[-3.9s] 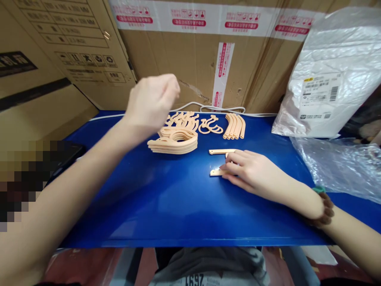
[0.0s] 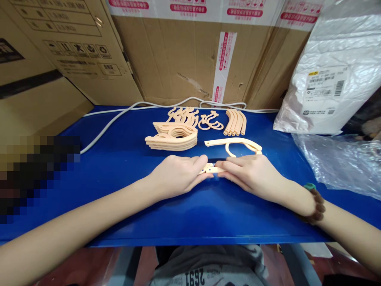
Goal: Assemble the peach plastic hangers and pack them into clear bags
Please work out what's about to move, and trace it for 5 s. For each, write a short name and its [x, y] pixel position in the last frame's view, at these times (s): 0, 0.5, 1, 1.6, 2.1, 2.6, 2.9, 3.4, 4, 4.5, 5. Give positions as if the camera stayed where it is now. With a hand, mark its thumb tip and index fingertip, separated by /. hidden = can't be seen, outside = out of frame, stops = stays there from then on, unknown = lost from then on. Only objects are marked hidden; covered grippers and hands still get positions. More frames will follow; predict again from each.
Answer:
peach folding hanger body with hook: [236, 151] [237, 150] [236, 150] [234, 154] [235, 152] [235, 152] [234, 151] [234, 151] [229, 150] [229, 154] [233, 159]
peach hanger end piece: [204, 168] [201, 167] [203, 169] [206, 169] [201, 170] [199, 172] [200, 172] [201, 171] [198, 167] [199, 168] [191, 154]
left hand: [211, 173]/[199, 169] [211, 173]/[195, 173] [211, 173]/[196, 171] [210, 173]/[196, 169] [206, 171]/[194, 172] [205, 169]/[194, 173] [206, 170]/[194, 173] [207, 170]/[195, 172] [206, 165]/[194, 166] [205, 166]/[195, 166] [198, 185]/[203, 186]
right hand: [219, 174]/[219, 169] [222, 173]/[217, 166] [220, 174]/[216, 167] [220, 174]/[214, 170] [218, 174]/[216, 167] [219, 174]/[215, 167] [218, 174]/[214, 167] [219, 173]/[213, 165] [225, 163]/[222, 157] [230, 154]/[229, 154] [238, 147]/[232, 144]

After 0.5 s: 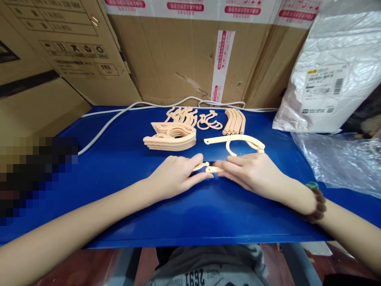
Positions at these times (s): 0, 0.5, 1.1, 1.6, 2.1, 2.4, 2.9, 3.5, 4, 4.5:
peach folding hanger body with hook: [236, 149] [235, 150] [233, 154] [234, 151] [234, 151] [233, 151] [232, 150] [228, 149] [228, 154] [232, 158]
peach hanger end piece: [199, 167] [201, 169] [204, 168] [200, 170] [198, 172] [198, 172] [200, 170] [196, 167] [197, 168] [189, 153]
left hand: [210, 173]/[194, 173] [210, 173]/[195, 171] [208, 172]/[195, 169] [205, 171]/[193, 172] [204, 169]/[193, 173] [205, 170]/[193, 173] [206, 170]/[194, 172] [204, 165]/[193, 166] [203, 166]/[194, 166] [197, 185]/[202, 186]
right hand: [221, 173]/[216, 166] [219, 174]/[215, 166] [219, 174]/[213, 169] [217, 174]/[215, 167] [217, 173]/[214, 166] [217, 174]/[213, 167] [218, 173]/[212, 165] [223, 163]/[221, 156] [228, 153]/[228, 154] [237, 146]/[231, 143]

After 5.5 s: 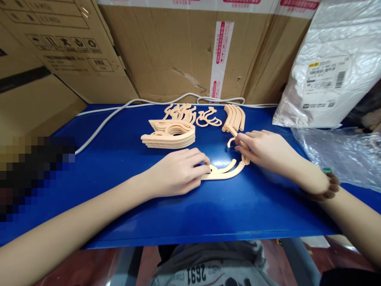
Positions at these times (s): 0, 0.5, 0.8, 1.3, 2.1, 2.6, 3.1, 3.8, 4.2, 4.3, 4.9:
peach folding hanger body with hook: [235, 155] [234, 156] [229, 160] [221, 171] [210, 165] [206, 164] [205, 159] stops
peach hanger end piece: [218, 168] [210, 168] [200, 159] [209, 155] [214, 151] [215, 149] stops
left hand: [204, 173]/[208, 173] [206, 173]/[210, 172] [204, 165]/[209, 163] [203, 166]/[209, 164] [203, 167]/[213, 160] [210, 172]/[210, 160] [227, 185]/[229, 170] [223, 176]/[223, 173] stops
right hand: [238, 147]/[237, 142] [237, 148]/[236, 145] [232, 156]/[235, 156] [227, 167]/[226, 169] [216, 173]/[221, 164] [218, 179]/[222, 176] [207, 114]/[210, 112] [189, 100]/[189, 103] [187, 100]/[189, 105] [187, 99]/[188, 103] [222, 86]/[217, 87]

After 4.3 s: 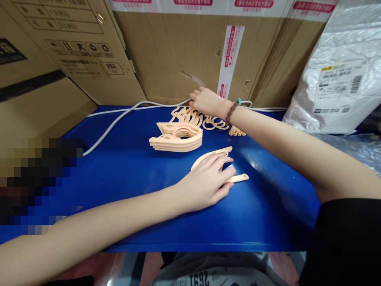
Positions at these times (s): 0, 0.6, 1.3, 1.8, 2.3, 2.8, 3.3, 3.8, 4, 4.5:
peach hanger end piece: hidden [216, 115] [212, 113] [235, 98] [276, 134] [249, 160] [251, 162] [251, 164] [250, 165] [249, 162]
left hand: [231, 182]/[231, 179] [232, 182]/[231, 181] [232, 182]/[231, 181] [231, 180]/[230, 179] [230, 179]/[228, 179] [229, 173]/[227, 174] stops
right hand: [194, 103]/[195, 106] [231, 91]/[225, 91] [215, 117]/[217, 117] [252, 103]/[250, 107] [282, 124]/[284, 113] [248, 162]/[237, 163] [245, 164]/[242, 168] [243, 170]/[246, 174] [244, 170]/[246, 171] [245, 167]/[246, 169]

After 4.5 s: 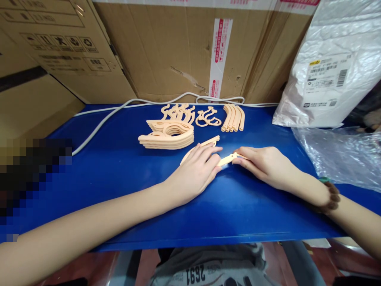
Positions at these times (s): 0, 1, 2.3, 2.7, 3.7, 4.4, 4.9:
peach folding hanger body with hook: [202, 156] [203, 158] [204, 159] [210, 169] [210, 170] [214, 164] [217, 169]
peach hanger end piece: [239, 156] [237, 160] [243, 167] [251, 182] [237, 194] [234, 162] [229, 156]
left hand: [219, 166]/[218, 166] [221, 169]/[221, 165] [222, 172]/[220, 170] [210, 165]/[221, 159] [214, 162]/[217, 151] [207, 154]/[219, 149] [203, 155]/[220, 155]
right hand: [235, 161]/[237, 163] [234, 165]/[240, 164] [234, 169]/[240, 169] [233, 193]/[254, 187] [228, 203]/[225, 191] [241, 164]/[232, 167] [234, 161]/[229, 152]

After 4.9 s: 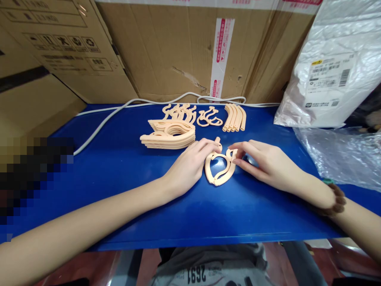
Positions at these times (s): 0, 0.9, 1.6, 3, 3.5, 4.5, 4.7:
peach folding hanger body with hook: [218, 169] [235, 168] [230, 158] [174, 125] stops
peach hanger end piece: [217, 146] [217, 159] [216, 168] [158, 131] stops
peach hanger end piece: [231, 156] [231, 150] [215, 144] [161, 118] stops
left hand: [204, 155]/[222, 155] [219, 169]/[225, 148] [223, 173]/[225, 141] [167, 134]/[169, 113] [169, 137]/[171, 115] stops
right hand: [236, 161]/[231, 152] [234, 169]/[234, 150] [241, 150]/[240, 152] [235, 170]/[225, 155] stops

